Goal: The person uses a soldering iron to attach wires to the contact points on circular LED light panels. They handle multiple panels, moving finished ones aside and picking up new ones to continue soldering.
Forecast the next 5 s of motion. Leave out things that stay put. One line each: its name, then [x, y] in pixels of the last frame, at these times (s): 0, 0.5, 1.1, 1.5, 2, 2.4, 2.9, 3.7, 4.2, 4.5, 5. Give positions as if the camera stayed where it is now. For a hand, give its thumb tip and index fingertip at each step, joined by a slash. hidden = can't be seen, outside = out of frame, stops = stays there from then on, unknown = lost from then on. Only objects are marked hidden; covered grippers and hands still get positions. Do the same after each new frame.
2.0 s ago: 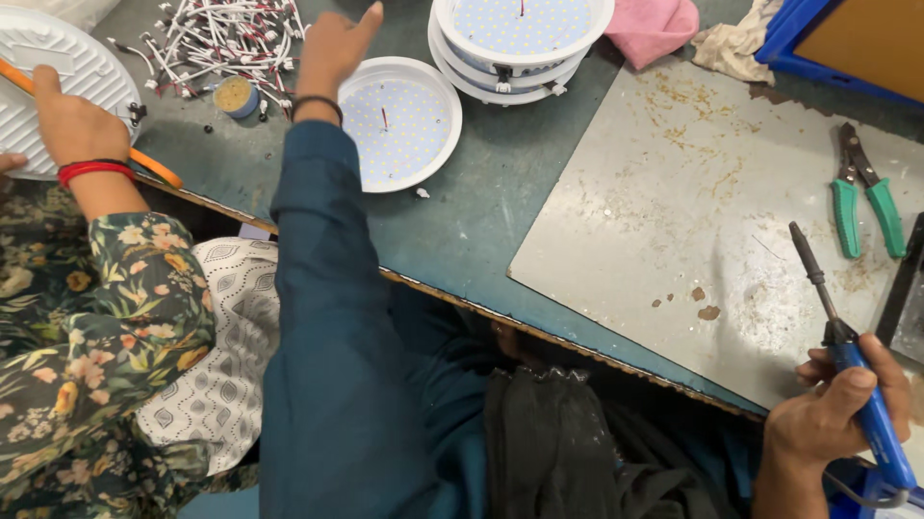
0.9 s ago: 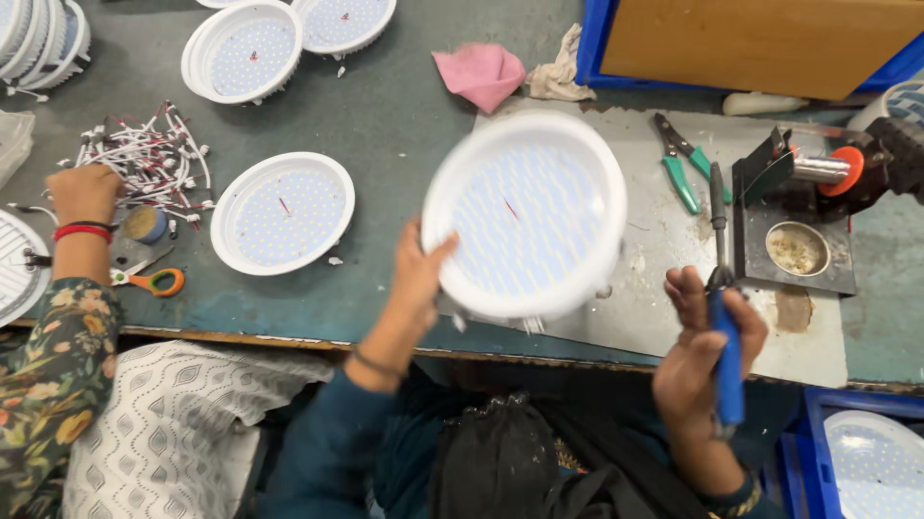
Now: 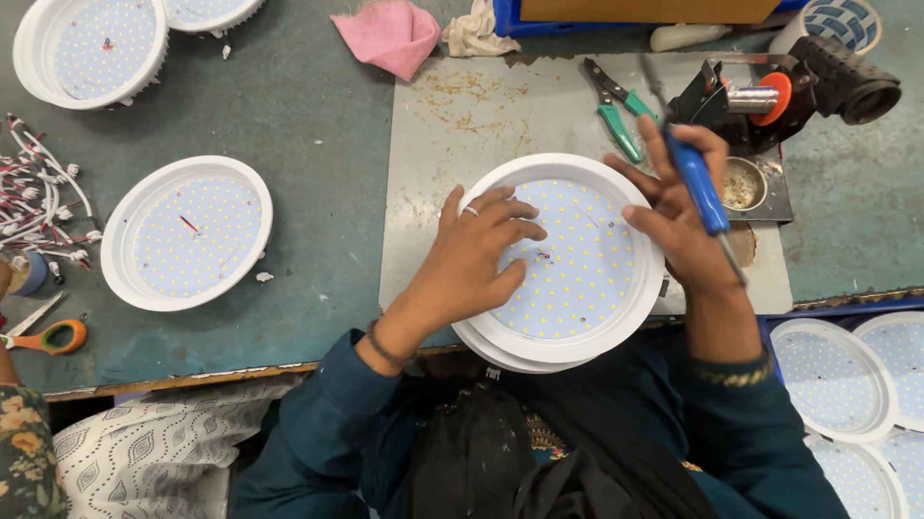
blue soldering iron: [681, 151] [685, 172] [682, 170] [676, 168] [677, 170] [697, 179] [815, 223] [712, 262] [725, 264] [721, 261] [701, 255]
left hand: [520, 265]/[538, 240] [536, 277]/[543, 267] [533, 274]/[544, 254] [543, 282]/[551, 273] [545, 265]/[536, 263] [538, 269]/[537, 266] [529, 263]/[523, 260] [522, 259]/[524, 245] [526, 261]/[528, 245] [524, 258]/[527, 251] [520, 255]/[527, 256]
right hand: [624, 219]/[674, 139] [632, 242]/[681, 170] [633, 242]/[676, 167] [635, 242]/[674, 171] [635, 245]/[676, 176] [645, 237]/[701, 179] [829, 285]/[860, 219] [726, 254]/[719, 249] [735, 251]/[745, 248] [726, 249]/[737, 243] [704, 237]/[717, 233]

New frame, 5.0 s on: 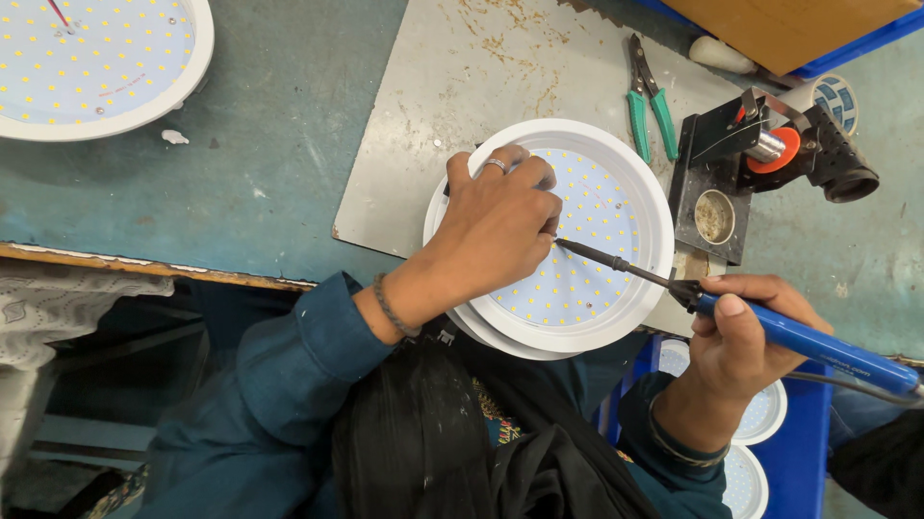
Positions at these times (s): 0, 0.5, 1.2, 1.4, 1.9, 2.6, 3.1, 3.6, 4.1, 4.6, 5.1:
blue soldering iron: [722, 307] [719, 311] [723, 316] [720, 313] [730, 284] [775, 191] [724, 240] [703, 279] [657, 322] [655, 287] [654, 292]
round white LED panel: [563, 235] [563, 235] [563, 235] [563, 235] [563, 235] [570, 277] [562, 281] [547, 271] [542, 260] stops
left hand: [538, 232]/[542, 235] [538, 234]/[541, 240] [539, 231]/[543, 238] [538, 232]/[542, 239] [538, 234]/[542, 239] [515, 347]/[486, 313] [557, 196]/[586, 155] [573, 283]/[569, 273] [564, 275]/[566, 270] [560, 278]/[567, 268] [555, 273]/[551, 268]
right hand: [743, 296]/[740, 292] [736, 294]/[749, 292] [735, 299]/[743, 304] [731, 297]/[745, 295] [756, 296]/[760, 264] [770, 235]/[767, 183] [657, 300]/[727, 245] [617, 304]/[704, 299] [589, 322]/[651, 340] [587, 308]/[648, 308] [589, 313]/[647, 311]

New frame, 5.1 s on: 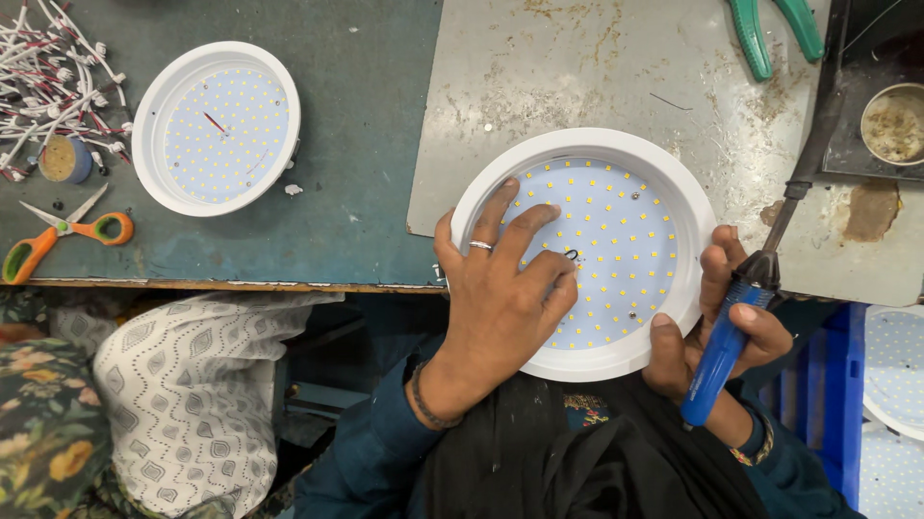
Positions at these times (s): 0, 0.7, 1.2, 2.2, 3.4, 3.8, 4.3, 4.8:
blue soldering iron: [756, 277] [900, 319] [813, 340] [807, 330] [800, 332] [800, 335] [790, 337] [842, 297]
round white LED panel: [582, 254] [585, 255] [585, 255] [585, 255] [585, 255] [585, 255] [585, 255] [544, 261]
left hand: [568, 276]/[558, 273] [561, 276]/[552, 275] [561, 276]/[546, 272] [554, 278]/[546, 271] [558, 278]/[546, 269] [557, 275]/[546, 269] [557, 276]/[548, 267] [531, 262]/[526, 228]
right hand: [658, 305]/[727, 308] [903, 404]/outside [859, 336]/[879, 325] [855, 322]/[880, 305] [832, 320]/[886, 308] [845, 326]/[903, 312] [829, 325]/[833, 324] [914, 348]/[904, 296]

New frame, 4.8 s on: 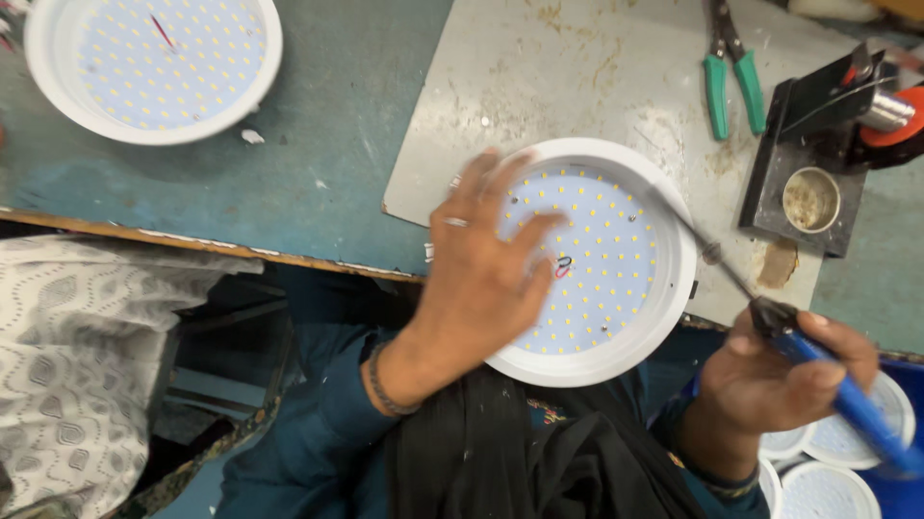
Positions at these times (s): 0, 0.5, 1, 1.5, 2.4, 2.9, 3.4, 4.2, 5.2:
blue soldering iron: [780, 329] [734, 260] [671, 257] [747, 203] [739, 210] [752, 208] [756, 208] [867, 311] [764, 307]
round white LED panel: [572, 262] [557, 79] outside outside stops
round white LED panel: hidden [571, 273] [557, 264] [571, 247] [584, 238] stops
left hand: [547, 262]/[550, 227] [415, 31]/outside outside [552, 248]/[556, 211] [577, 225]/[565, 225] [577, 245]/[584, 241] [579, 242]/[569, 239] [564, 238]/[557, 237] [559, 234]/[554, 234]
right hand: [833, 373]/[822, 332] [702, 324]/[738, 275] [619, 295]/[674, 266] [661, 258]/[748, 211] [666, 261]/[739, 210] [673, 261]/[751, 211] [675, 259]/[755, 211] [882, 371]/[911, 303] [786, 307]/[775, 293]

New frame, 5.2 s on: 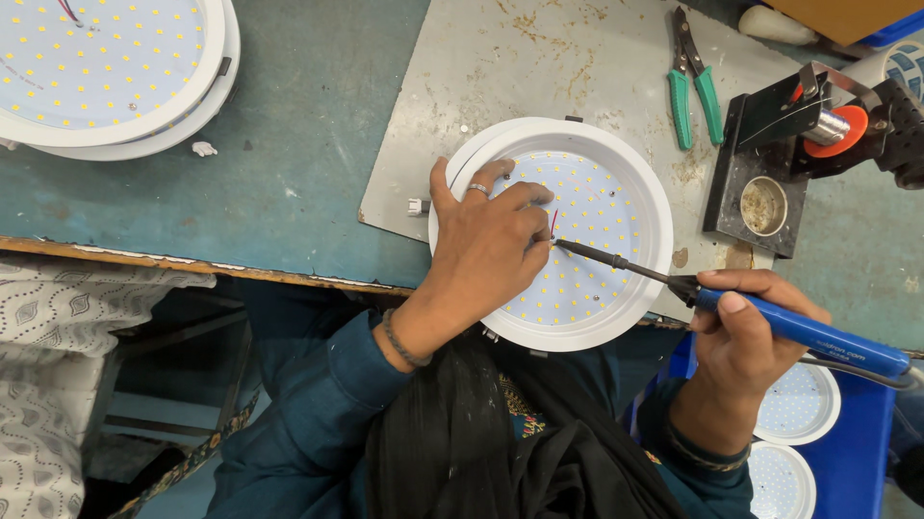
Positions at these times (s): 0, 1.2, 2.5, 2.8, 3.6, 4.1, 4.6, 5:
blue soldering iron: [719, 300] [731, 299] [701, 237] [756, 208] [698, 257] [723, 259] [696, 257] [685, 280]
round white LED panel: [562, 239] [562, 239] [544, 258] [530, 180] [557, 235] [568, 241] [559, 238] [560, 247]
left hand: [542, 241]/[537, 242] [547, 241]/[541, 236] [511, 341]/[484, 311] [465, 141]/[489, 51] [566, 255]/[592, 243] [550, 259]/[581, 243] [570, 265]/[577, 258] [571, 261]/[567, 257]
right hand: [737, 299]/[726, 288] [750, 293]/[786, 281] [670, 287]/[696, 250] [726, 247]/[750, 208] [623, 287]/[690, 270] [642, 300]/[715, 276] [634, 296]/[693, 275] [621, 321]/[682, 305]

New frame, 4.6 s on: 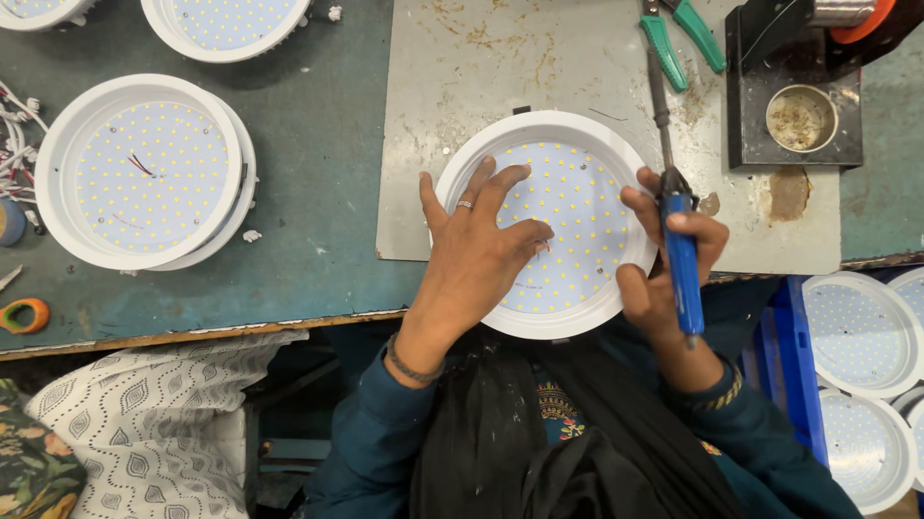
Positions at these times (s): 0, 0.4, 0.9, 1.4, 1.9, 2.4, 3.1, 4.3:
blue soldering iron: [676, 205] [675, 231] [680, 236] [740, 241] [739, 255] [712, 258] [703, 261] [689, 270]
left hand: [540, 250]/[545, 242] [542, 247]/[534, 244] [541, 248]/[531, 250] [535, 246]/[523, 249] stops
right hand: [631, 261]/[667, 226] [627, 289]/[667, 259] [628, 291]/[669, 267] [729, 281]/[775, 239] [764, 246]/[767, 236] [715, 240]/[712, 238] [696, 244]/[699, 241] [679, 261]/[705, 241]

